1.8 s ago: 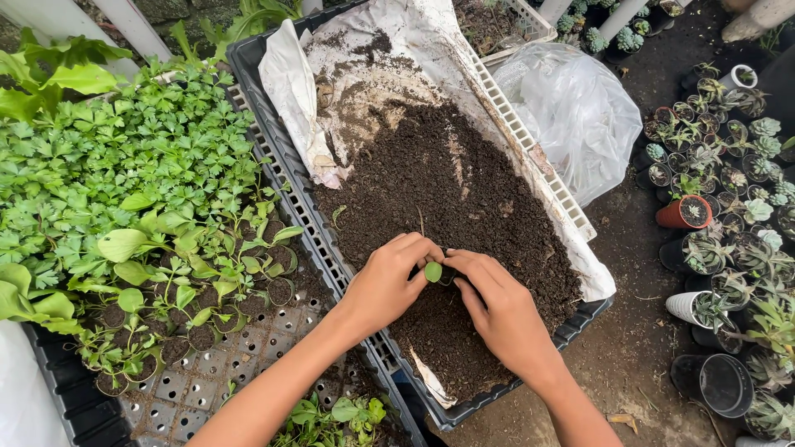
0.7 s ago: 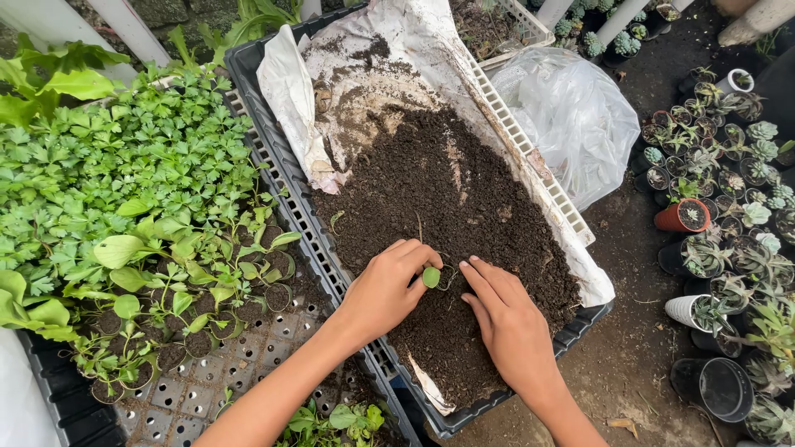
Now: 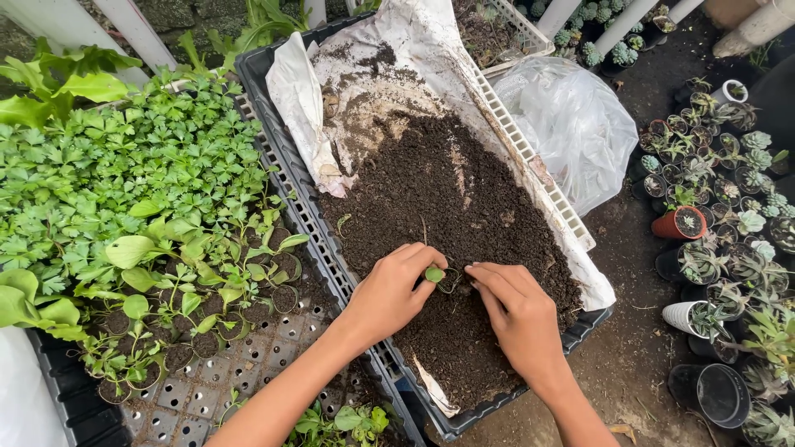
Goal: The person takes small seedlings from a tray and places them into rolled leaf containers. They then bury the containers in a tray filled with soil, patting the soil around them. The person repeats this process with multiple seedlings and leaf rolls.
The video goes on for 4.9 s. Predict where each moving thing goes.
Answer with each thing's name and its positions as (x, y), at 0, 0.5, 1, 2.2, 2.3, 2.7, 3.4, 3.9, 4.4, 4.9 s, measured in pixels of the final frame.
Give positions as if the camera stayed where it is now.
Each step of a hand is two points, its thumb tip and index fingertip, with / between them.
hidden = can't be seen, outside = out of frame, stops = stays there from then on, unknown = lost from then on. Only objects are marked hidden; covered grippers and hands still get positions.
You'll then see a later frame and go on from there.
right hand: (475, 287)/(467, 271) (455, 293)/(454, 265) (445, 311)/(444, 269) (441, 309)/(444, 275) (449, 303)/(448, 272) (446, 309)/(447, 276) (478, 288)/(472, 269) (459, 291)/(456, 266) (451, 305)/(451, 272) (450, 294)/(454, 269)

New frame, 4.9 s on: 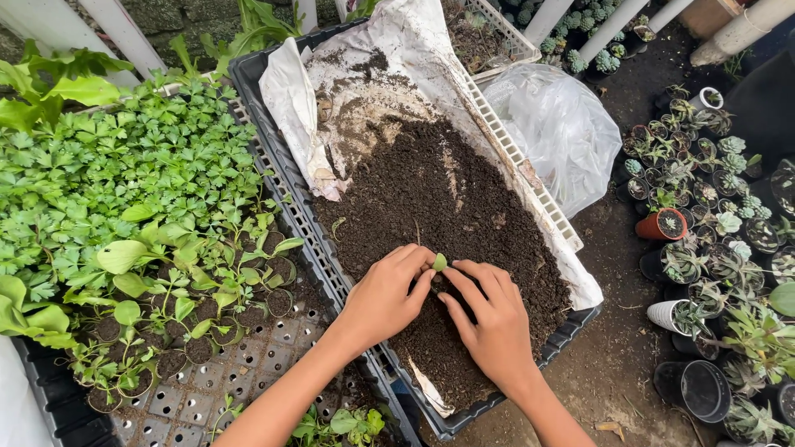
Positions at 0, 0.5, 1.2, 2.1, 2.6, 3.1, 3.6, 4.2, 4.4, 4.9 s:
right hand: (444, 296)/(448, 270) (461, 281)/(464, 266) (434, 315)/(438, 274) (437, 313)/(442, 274) (457, 307)/(460, 265) (471, 288)/(466, 269) (454, 275)/(446, 263) (446, 306)/(444, 278) (448, 304)/(445, 276) (436, 317)/(439, 279)

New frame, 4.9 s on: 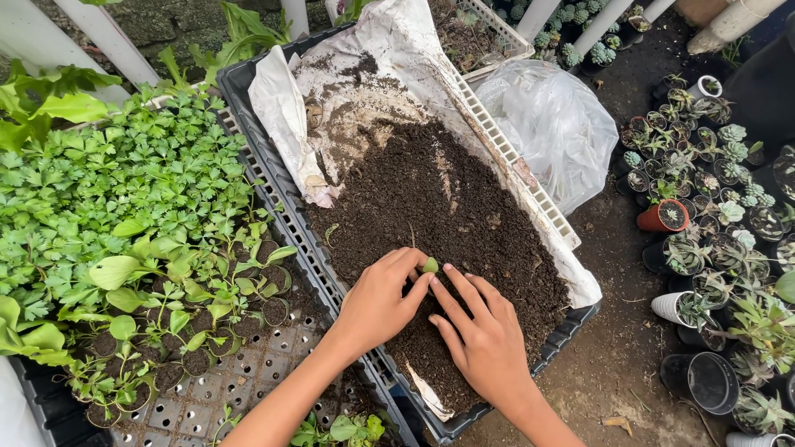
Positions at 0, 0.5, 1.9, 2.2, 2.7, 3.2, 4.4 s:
right hand: (433, 319)/(435, 281) (436, 311)/(438, 276) (449, 262)/(436, 237) (456, 270)/(442, 249) (466, 267)/(456, 253) (451, 290)/(437, 272) (442, 309)/(440, 273)

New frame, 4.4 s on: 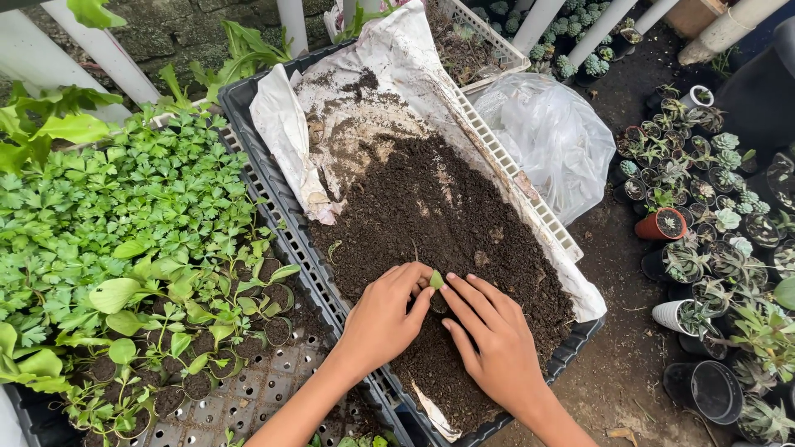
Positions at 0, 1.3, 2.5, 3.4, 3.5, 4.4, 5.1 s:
rolled leaf pot with seedling: (437, 294) (438, 295) (435, 291) (437, 297) (438, 296) (435, 296) (295, 316)
left hand: (428, 289)/(433, 286) (428, 291)/(436, 285) (429, 287)/(433, 282) (428, 289)/(434, 280) (429, 288)/(434, 278) (389, 285)/(406, 280) (243, 374)/(261, 360)
right hand: (445, 324)/(443, 287) (437, 346)/(439, 302) (431, 336)/(439, 292) (438, 337)/(443, 291) (436, 336)/(442, 291) (437, 318)/(439, 292) (302, 340)/(299, 308)

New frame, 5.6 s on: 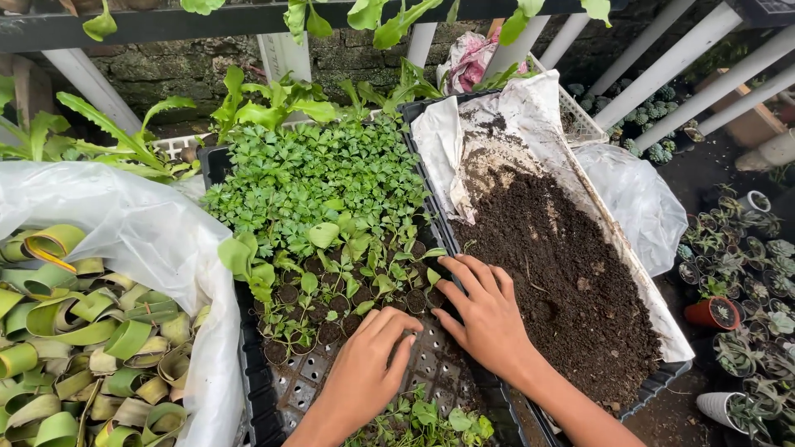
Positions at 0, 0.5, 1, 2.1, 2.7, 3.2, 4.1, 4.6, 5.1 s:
empty green leaf roll: hidden hidden hidden hidden hidden hidden outside (123, 445) (330, 354)
left hand: (409, 338)/(417, 333) (406, 343)/(417, 317) (396, 359)/(417, 317) (382, 357)/(406, 321) outside/(114, 406) outside outside outside (306, 383)/(323, 366)
right hand: (435, 309)/(441, 288) (430, 306)/(438, 283) (428, 306)/(441, 286) (423, 324)/(430, 298) (246, 396)/(231, 371) outside outside (139, 434)/(140, 424) (363, 376)/(349, 360)

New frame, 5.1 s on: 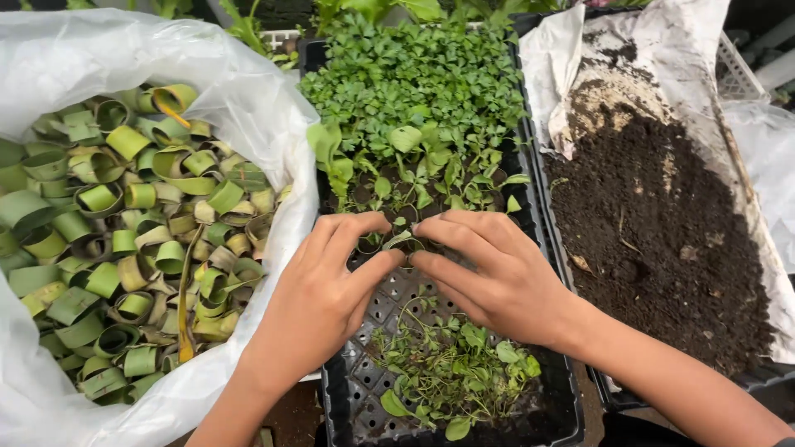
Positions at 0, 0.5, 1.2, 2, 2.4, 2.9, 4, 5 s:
empty green leaf roll: (401, 245) (581, 256) (638, 272) (646, 280) (635, 271) stops
small thin-stemmed seedling: hidden hidden hidden hidden hidden hidden (451, 332) (465, 319)
left hand: (376, 263)/(394, 251) (527, 258)/(564, 258) (610, 264)/(619, 269) (626, 266)/(638, 262) (584, 282)/(588, 278) (406, 338)/(438, 322) (443, 347)/(440, 345) (470, 334)/(463, 325)
right hand: (430, 272)/(419, 254) (597, 267)/(591, 266) (654, 280)/(648, 285) (655, 282)/(650, 278) (608, 302)/(609, 288) (455, 384)/(447, 341) (462, 359)/(456, 332) (465, 346)/(466, 329)

